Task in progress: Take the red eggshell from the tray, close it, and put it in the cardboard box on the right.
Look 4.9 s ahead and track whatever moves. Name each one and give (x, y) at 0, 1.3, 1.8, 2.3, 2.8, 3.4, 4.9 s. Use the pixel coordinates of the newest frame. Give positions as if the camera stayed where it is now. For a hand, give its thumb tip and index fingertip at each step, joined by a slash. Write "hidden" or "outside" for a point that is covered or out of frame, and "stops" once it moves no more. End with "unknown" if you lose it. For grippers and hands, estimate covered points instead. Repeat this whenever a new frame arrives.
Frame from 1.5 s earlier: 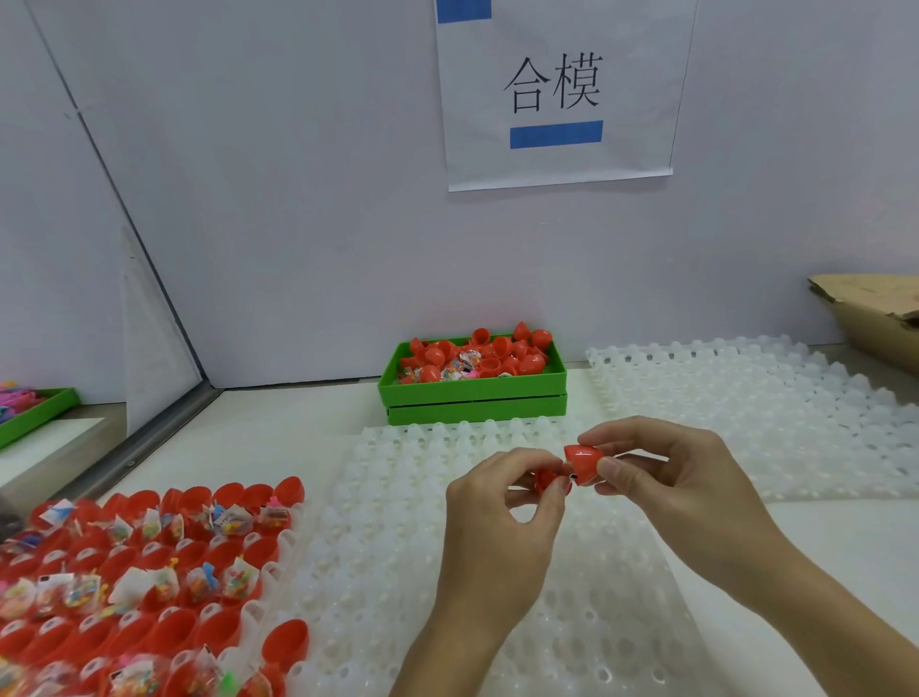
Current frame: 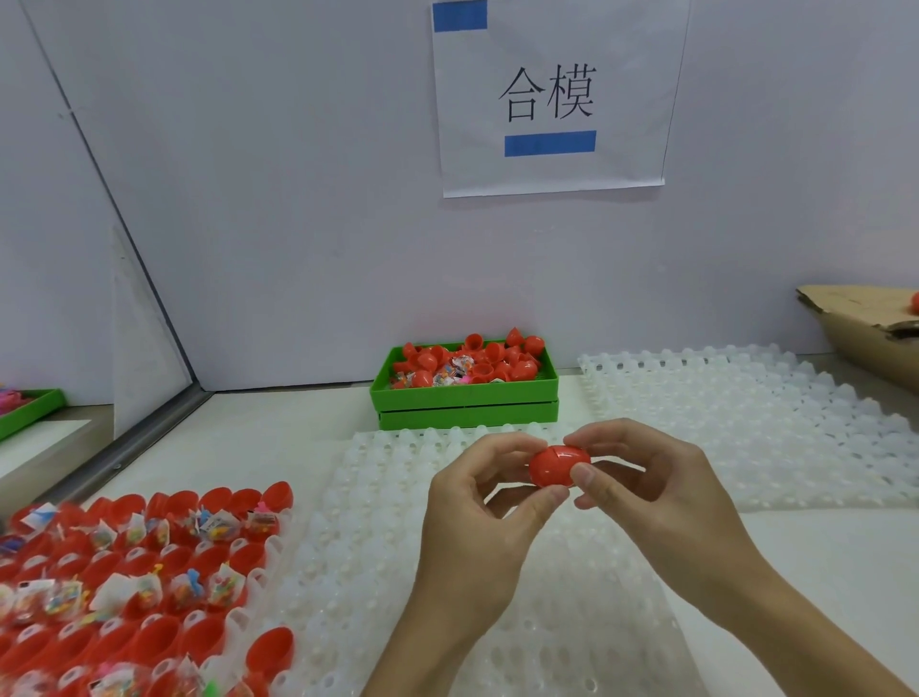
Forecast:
red plastic eggshell: (559, 466) (557, 473) (557, 476) (559, 477) (554, 483) stops
left hand: (568, 490)/(551, 447) (567, 495)/(553, 445) (567, 501)/(552, 446) (563, 497)/(554, 448) (565, 500)/(556, 458) (547, 494)/(579, 470) (573, 500)/(571, 458)
right hand: (567, 469)/(564, 449) (557, 485)/(551, 452) (561, 488)/(557, 464) (562, 484)/(558, 460) (564, 492)/(554, 473) (563, 500)/(543, 469) (559, 499)/(536, 460)

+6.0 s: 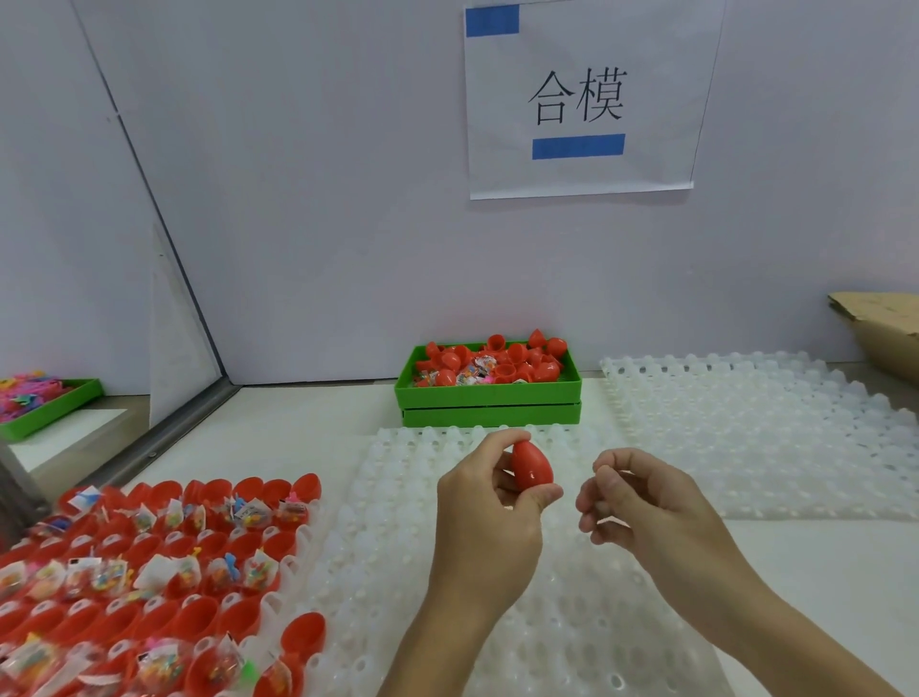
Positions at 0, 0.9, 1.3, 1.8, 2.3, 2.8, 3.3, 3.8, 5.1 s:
red plastic eggshell: (531, 466) (545, 482) (628, 411) (831, 291) (888, 299) (897, 301) outside hidden hidden
red plastic eggshell: (293, 655) (293, 655) (293, 655) (293, 655) (293, 655) (293, 655) (293, 655) (293, 655) (296, 696)
left hand: (560, 484)/(545, 440) (569, 497)/(557, 435) (586, 481)/(554, 428) (587, 489)/(577, 453) (589, 499)/(590, 458) (588, 508)/(601, 482) (569, 511)/(604, 502) (521, 496)/(534, 489) (330, 590)/(291, 578)
right hand: (597, 473)/(585, 483) (539, 496)/(529, 488) (631, 396)/(639, 392) (821, 303)/(819, 278) (861, 304)/(861, 285) (879, 297)/(879, 286) (811, 339)/(816, 285) (563, 539)/(518, 524) (563, 568)/(523, 562)

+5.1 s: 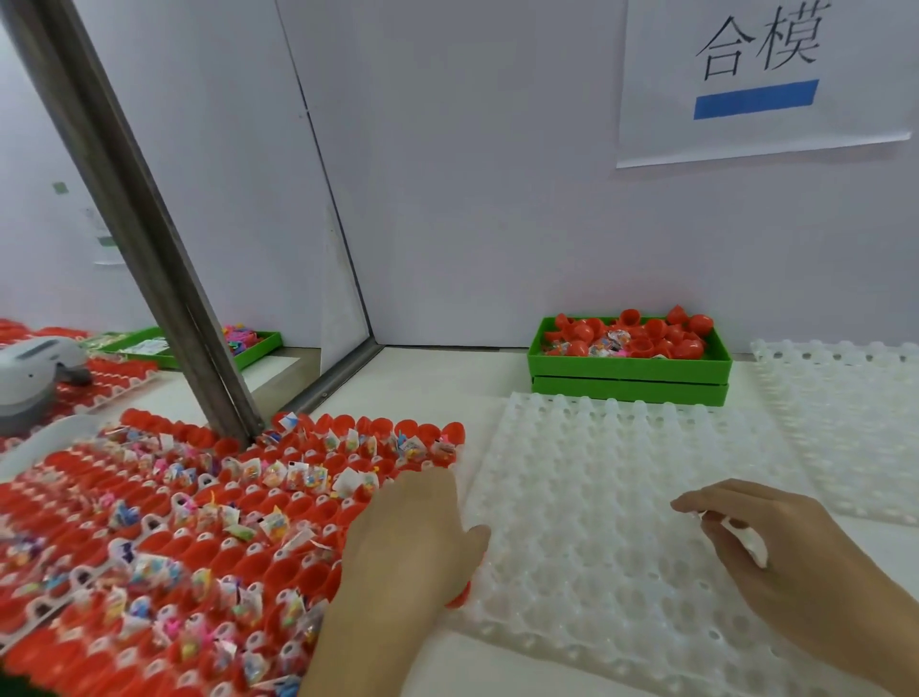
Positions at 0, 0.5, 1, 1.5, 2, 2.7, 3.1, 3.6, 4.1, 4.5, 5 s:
red plastic eggshell: (458, 592) (541, 552) (621, 514) (699, 477) (710, 484) (734, 468) (730, 472) (723, 479) (737, 465) (764, 452) (755, 456)
left hand: (490, 514)/(456, 500) (477, 531)/(458, 512) (520, 492)/(500, 490) (714, 470)/(689, 460) (753, 485)/(743, 476) (737, 488)/(744, 444) (746, 494)/(738, 463) (748, 494)/(750, 472) (780, 469)/(763, 458) (769, 469)/(759, 446) (771, 468)/(758, 451)
right hand: (707, 539)/(665, 525) (708, 534)/(666, 523) (700, 524)/(660, 510) (732, 475)/(710, 450) (734, 475)/(721, 449) (776, 465)/(758, 457) (784, 452)/(767, 441) (739, 478)/(736, 467) (758, 461)/(760, 454) (821, 436)/(765, 433) (768, 476)/(765, 436)

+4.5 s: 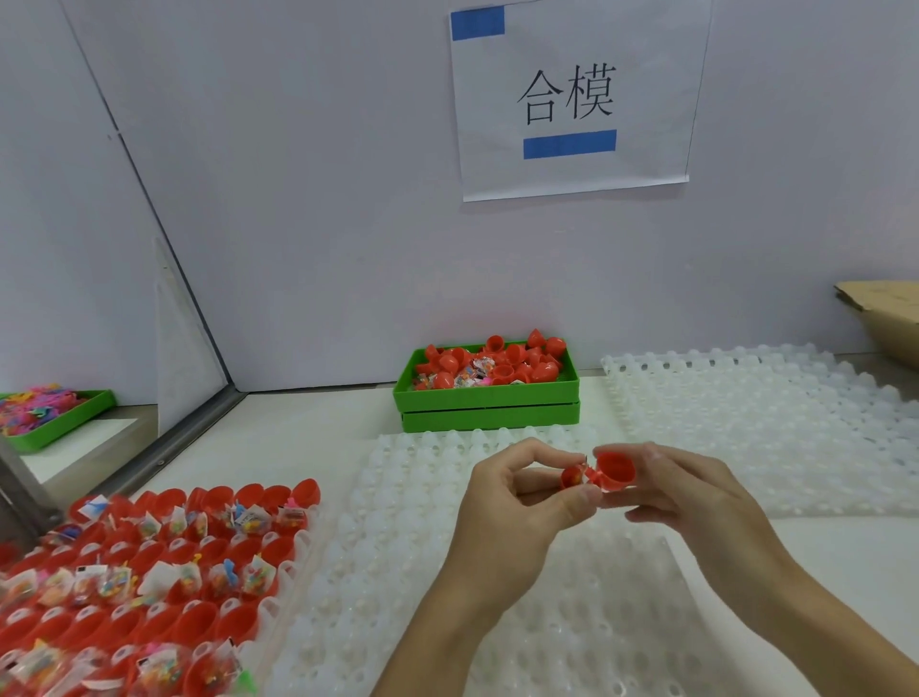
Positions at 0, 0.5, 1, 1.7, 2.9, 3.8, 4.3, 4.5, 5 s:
left hand: (596, 491)/(587, 469) (599, 490)/(587, 474) (598, 489)/(593, 477) (588, 481)/(599, 465) (584, 481)/(588, 476) (592, 481)/(574, 428) (590, 497)/(591, 449) (595, 499)/(590, 455) (589, 492)/(592, 442)
right hand: (639, 451)/(594, 454) (596, 500)/(589, 460) (595, 506)/(583, 471) (597, 511)/(581, 474) (597, 496)/(591, 453) (599, 495)/(594, 453) (601, 501)/(595, 453) (598, 503)/(591, 457) (600, 502)/(587, 447)

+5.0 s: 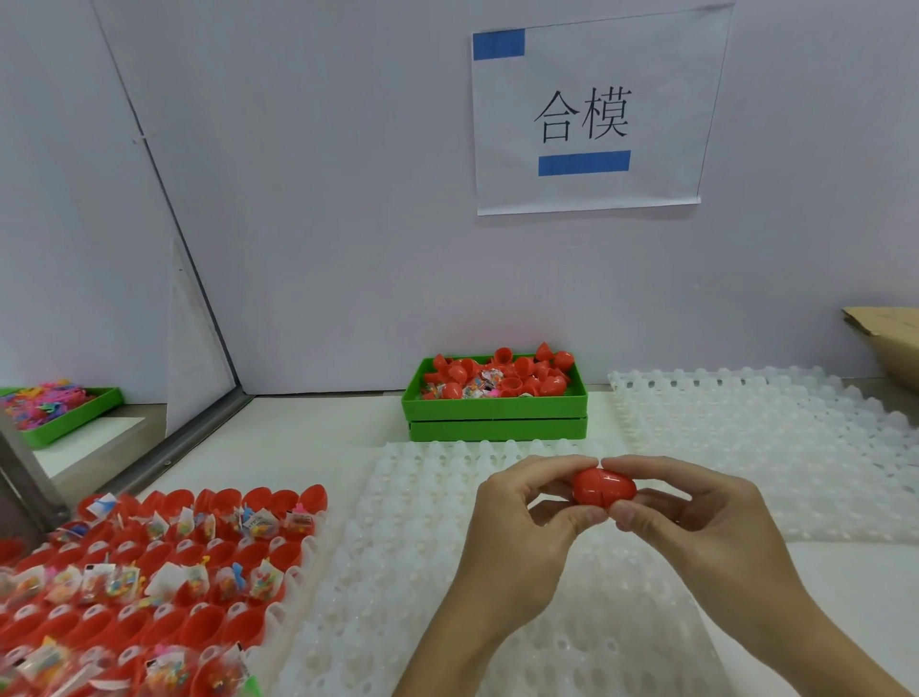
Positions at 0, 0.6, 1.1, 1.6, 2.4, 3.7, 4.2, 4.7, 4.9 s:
red plastic eggshell: (603, 487) (601, 488) (599, 490) (599, 501) (591, 498) (610, 490) (592, 502) (602, 509) (601, 512)
left hand: (600, 509)/(604, 458) (599, 496)/(604, 461) (600, 506)/(600, 465) (595, 515)/(601, 477) (603, 508)/(612, 482) (602, 481)/(612, 458) (581, 480)/(611, 506) (594, 483)/(632, 515) (595, 484)/(631, 523)
right hand: (613, 519)/(601, 464) (608, 513)/(601, 472) (605, 518)/(596, 480) (603, 525)/(595, 486) (573, 508)/(557, 503) (605, 514)/(592, 459) (576, 537)/(570, 462) (603, 538)/(583, 486) (599, 545)/(578, 491)

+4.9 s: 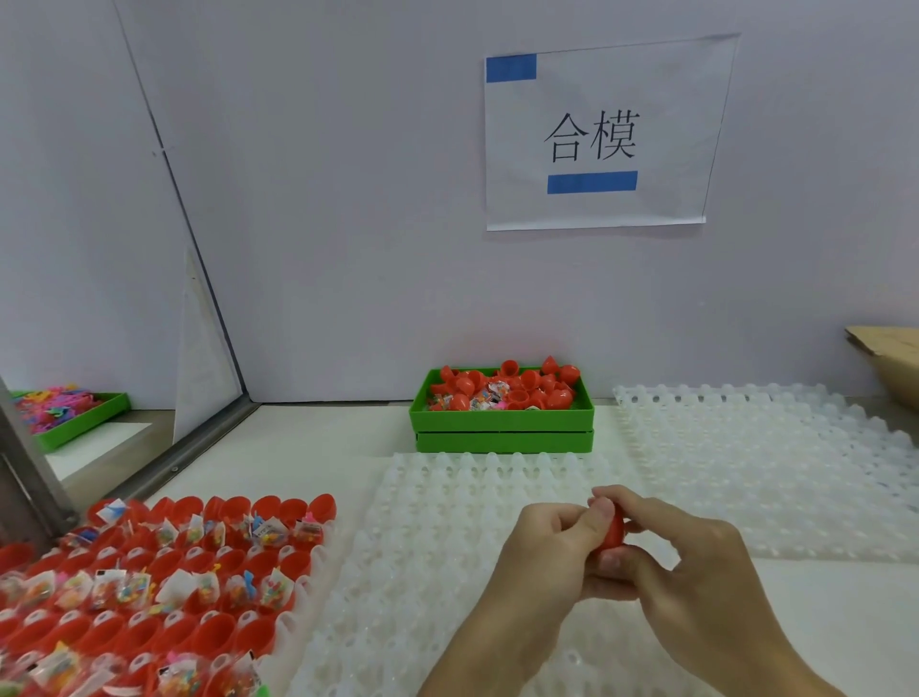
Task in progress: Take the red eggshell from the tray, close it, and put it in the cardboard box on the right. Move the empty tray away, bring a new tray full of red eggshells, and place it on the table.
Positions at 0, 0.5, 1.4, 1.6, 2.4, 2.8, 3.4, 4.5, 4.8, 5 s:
red plastic eggshell: (610, 526) (543, 482) (684, 451) (706, 405) hidden hidden hidden hidden hidden hidden
white plastic egg tray: (515, 582) (515, 582) (515, 582) (515, 582) (515, 582) (515, 582) (515, 582) (796, 519) (813, 527) (800, 505)
left hand: (605, 498)/(640, 537) (578, 473)/(558, 486) (662, 547)/(615, 487) (668, 532)/(623, 489) (661, 529)/(626, 481) (662, 533)/(628, 493) (490, 474)/(482, 463) (598, 471)/(641, 529) (619, 509)/(669, 543) (630, 490)/(672, 516)
right hand: (608, 559)/(589, 505) (610, 527)/(607, 479) (690, 448)/(669, 440) (717, 398)/(727, 394) (882, 353)/outside (666, 520)/(636, 495) (630, 543)/(645, 543) outside outside (906, 441)/(890, 400)

